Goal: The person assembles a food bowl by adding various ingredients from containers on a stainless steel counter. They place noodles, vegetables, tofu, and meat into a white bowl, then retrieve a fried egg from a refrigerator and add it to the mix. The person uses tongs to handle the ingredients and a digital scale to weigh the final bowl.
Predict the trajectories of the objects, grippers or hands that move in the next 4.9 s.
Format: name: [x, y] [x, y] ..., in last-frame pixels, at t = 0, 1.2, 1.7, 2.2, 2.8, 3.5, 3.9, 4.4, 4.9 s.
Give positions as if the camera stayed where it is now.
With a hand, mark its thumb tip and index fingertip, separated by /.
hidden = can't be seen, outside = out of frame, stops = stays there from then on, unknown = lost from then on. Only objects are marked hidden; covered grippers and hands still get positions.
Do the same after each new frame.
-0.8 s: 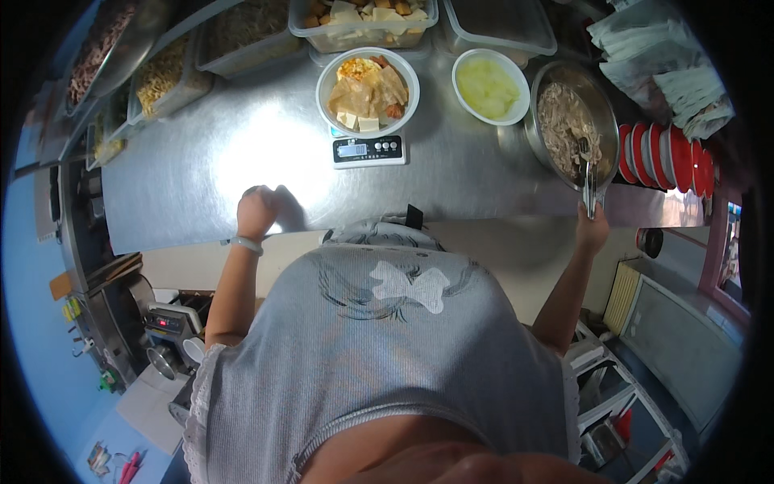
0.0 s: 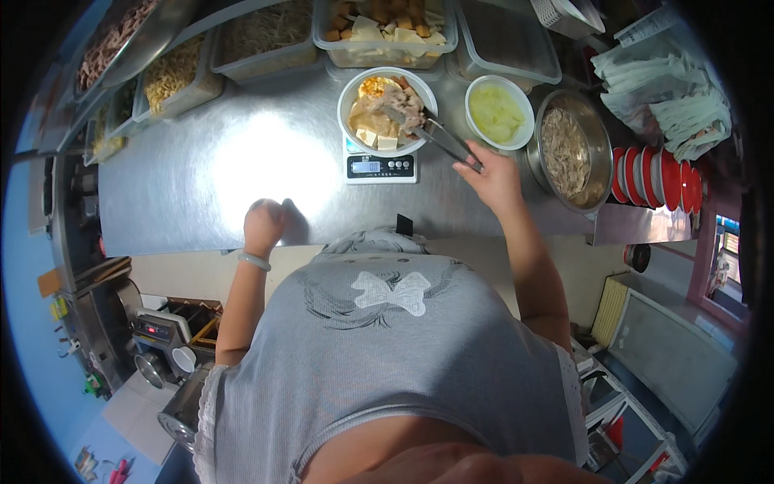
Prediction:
metal tongs: [443, 137] [448, 127] [469, 127] [478, 136] [451, 140] [476, 137] [516, 207] [525, 221] [472, 149]
left hand: [280, 211]/[277, 210] [355, 161]/[367, 143] [331, 144]/[341, 132] [320, 149]/[329, 139] [348, 149]/[365, 130] [356, 79]/[354, 85] [514, 112]/[500, 102] [567, 88]/[558, 78] [365, 119]/[395, 110]
right hand: [458, 167]/[468, 140] [474, 160]/[479, 132] [489, 170]/[500, 138] [496, 173]/[507, 148] [474, 174]/[481, 149] [491, 183]/[506, 159] [516, 240]/[530, 223] [526, 254]/[537, 239] [491, 186]/[500, 166]

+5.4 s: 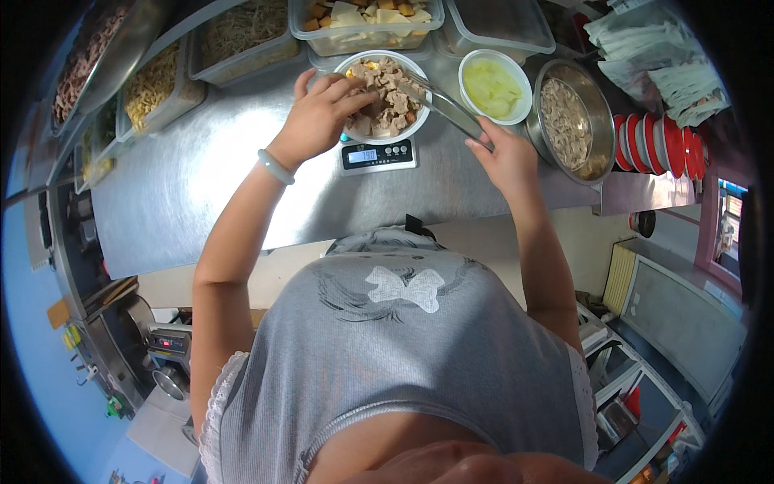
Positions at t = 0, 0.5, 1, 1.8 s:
metal tongs: [445, 109] [498, 104] [571, 151] [586, 162]
white bowl of tofu, egg and other food: [382, 97] [382, 97] [382, 97] [380, 120]
portion of sliced meat: [388, 94] [388, 94] [388, 94] [384, 117]
left hand: [343, 111]/[371, 97] [320, 133]/[348, 125] [314, 115]/[325, 95] [338, 149]/[336, 120]
right hand: [470, 144]/[479, 119] [506, 146]/[526, 123] [574, 178]/[595, 174] [423, 128]/[431, 118]

